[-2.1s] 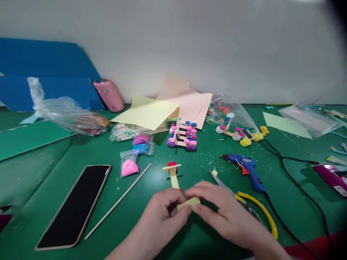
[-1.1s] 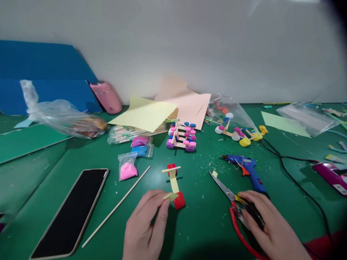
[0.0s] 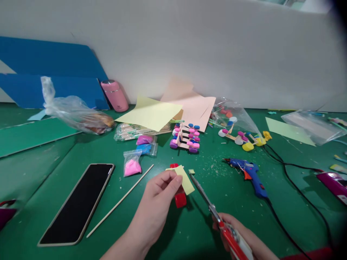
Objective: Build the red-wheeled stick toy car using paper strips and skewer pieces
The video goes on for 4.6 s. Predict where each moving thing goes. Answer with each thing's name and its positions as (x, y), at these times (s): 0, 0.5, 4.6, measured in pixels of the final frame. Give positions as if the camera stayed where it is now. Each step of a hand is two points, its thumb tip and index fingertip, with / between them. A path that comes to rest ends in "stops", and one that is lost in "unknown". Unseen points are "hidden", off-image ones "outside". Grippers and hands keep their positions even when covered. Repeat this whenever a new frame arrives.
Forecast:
yellow paper strip: (184, 180) (188, 174) (201, 191)
scissors with red and yellow handles: (233, 214) (219, 223) (231, 207)
left hand: (182, 176)/(184, 186) (188, 170)/(187, 180) (203, 185)/(196, 198)

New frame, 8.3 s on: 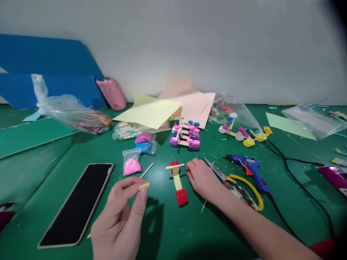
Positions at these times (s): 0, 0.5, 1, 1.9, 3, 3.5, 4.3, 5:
yellow paper strip: (144, 186) (165, 168) (166, 177) (209, 199) (209, 214) (195, 192) (191, 181) (187, 186)
left hand: (148, 194)/(148, 189) (166, 176)/(169, 169) (168, 176)/(169, 173) (159, 176)/(188, 175) (189, 202)/(187, 221) (173, 190)/(177, 196) (185, 184)/(185, 187) (189, 182)/(188, 191)

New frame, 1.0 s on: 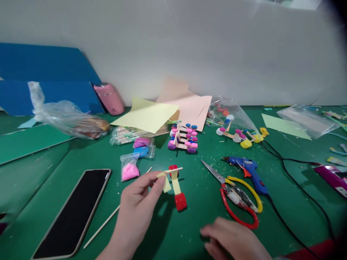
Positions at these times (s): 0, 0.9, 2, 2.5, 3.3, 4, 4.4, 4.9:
yellow paper strip: (165, 182) (208, 204) (208, 219) (194, 196) (190, 186) (186, 190) (174, 188) (168, 190)
blue hot glue gun: (249, 168) (249, 168) (249, 168) (249, 168) (249, 168) (249, 168) (249, 167) (252, 160)
left hand: (166, 181)/(167, 178) (158, 182)/(187, 180) (188, 207)/(187, 227) (171, 195)/(176, 201) (183, 189)/(183, 192) (188, 187)/(187, 196) (175, 187)/(175, 193) (166, 188)/(168, 195)
right hand: (206, 241)/(198, 235) (210, 190)/(208, 198) (205, 202)/(203, 207) (197, 185)/(193, 185) (194, 180)/(189, 172) (201, 176)/(197, 167) (251, 177)/(257, 171) (256, 176)/(256, 172)

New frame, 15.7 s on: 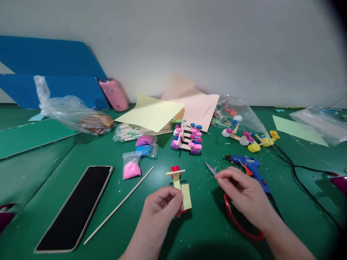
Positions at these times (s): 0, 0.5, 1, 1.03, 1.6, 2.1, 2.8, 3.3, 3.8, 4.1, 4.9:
yellow paper strip: (186, 196) (188, 192) (188, 186) (189, 183) (182, 163) (181, 164) (182, 166) stops
left hand: (185, 194)/(186, 205) (188, 189)/(188, 200) (184, 186)/(186, 193) (183, 186)/(185, 192) (172, 170)/(176, 165) (172, 168)/(175, 168) (181, 173)/(181, 170) stops
right hand: (223, 179)/(219, 180) (196, 186)/(195, 193) (193, 180)/(193, 186) (194, 178)/(193, 183) (186, 160)/(187, 164) (185, 162)/(185, 165) (185, 163)/(186, 167) (185, 164)/(187, 167) (184, 164)/(186, 167) (184, 164)/(187, 167) (183, 166)/(185, 169)

